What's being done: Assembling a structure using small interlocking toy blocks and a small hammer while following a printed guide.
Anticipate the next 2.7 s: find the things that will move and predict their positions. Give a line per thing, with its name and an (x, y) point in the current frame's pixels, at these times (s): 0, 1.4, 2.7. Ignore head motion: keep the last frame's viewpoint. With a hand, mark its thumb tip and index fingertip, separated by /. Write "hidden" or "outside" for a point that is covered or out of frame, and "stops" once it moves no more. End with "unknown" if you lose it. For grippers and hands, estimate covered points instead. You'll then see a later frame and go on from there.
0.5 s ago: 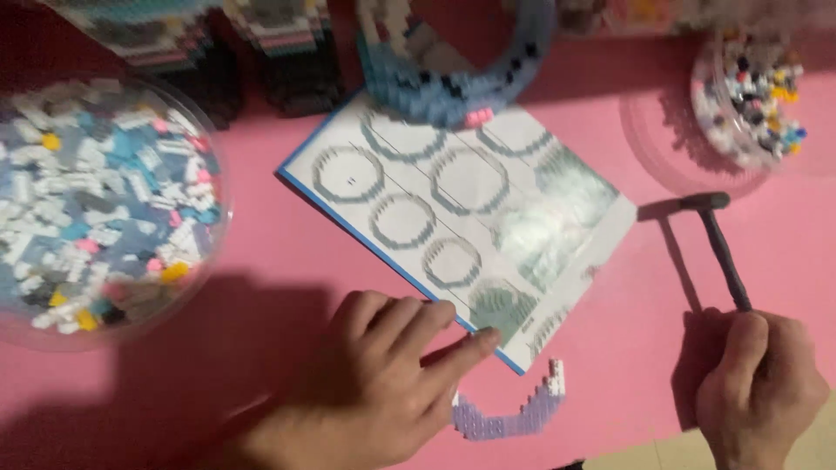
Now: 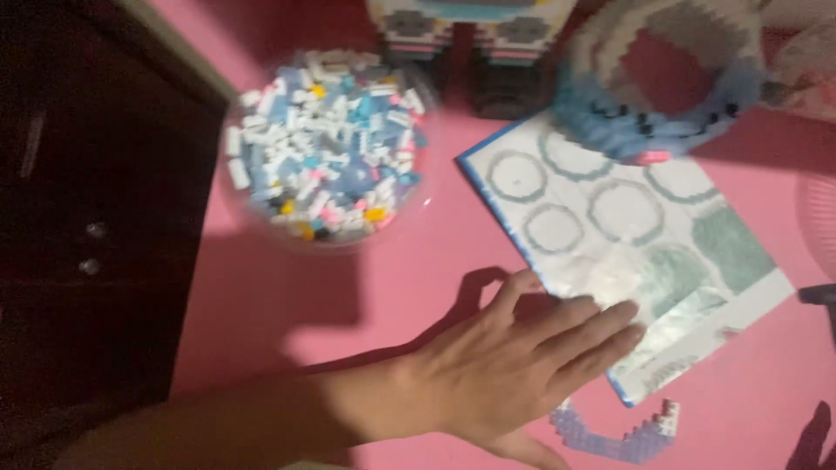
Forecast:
small black hammer: (828, 308) outside hidden
purple and white block ring: (614, 437) (608, 385) (554, 383)
left hand: outside/(620, 324) (583, 400)/(592, 307) (559, 410)/(597, 299)
right hand: (772, 359)/(773, 378) (599, 424)/(678, 354) (370, 147)/(356, 125)

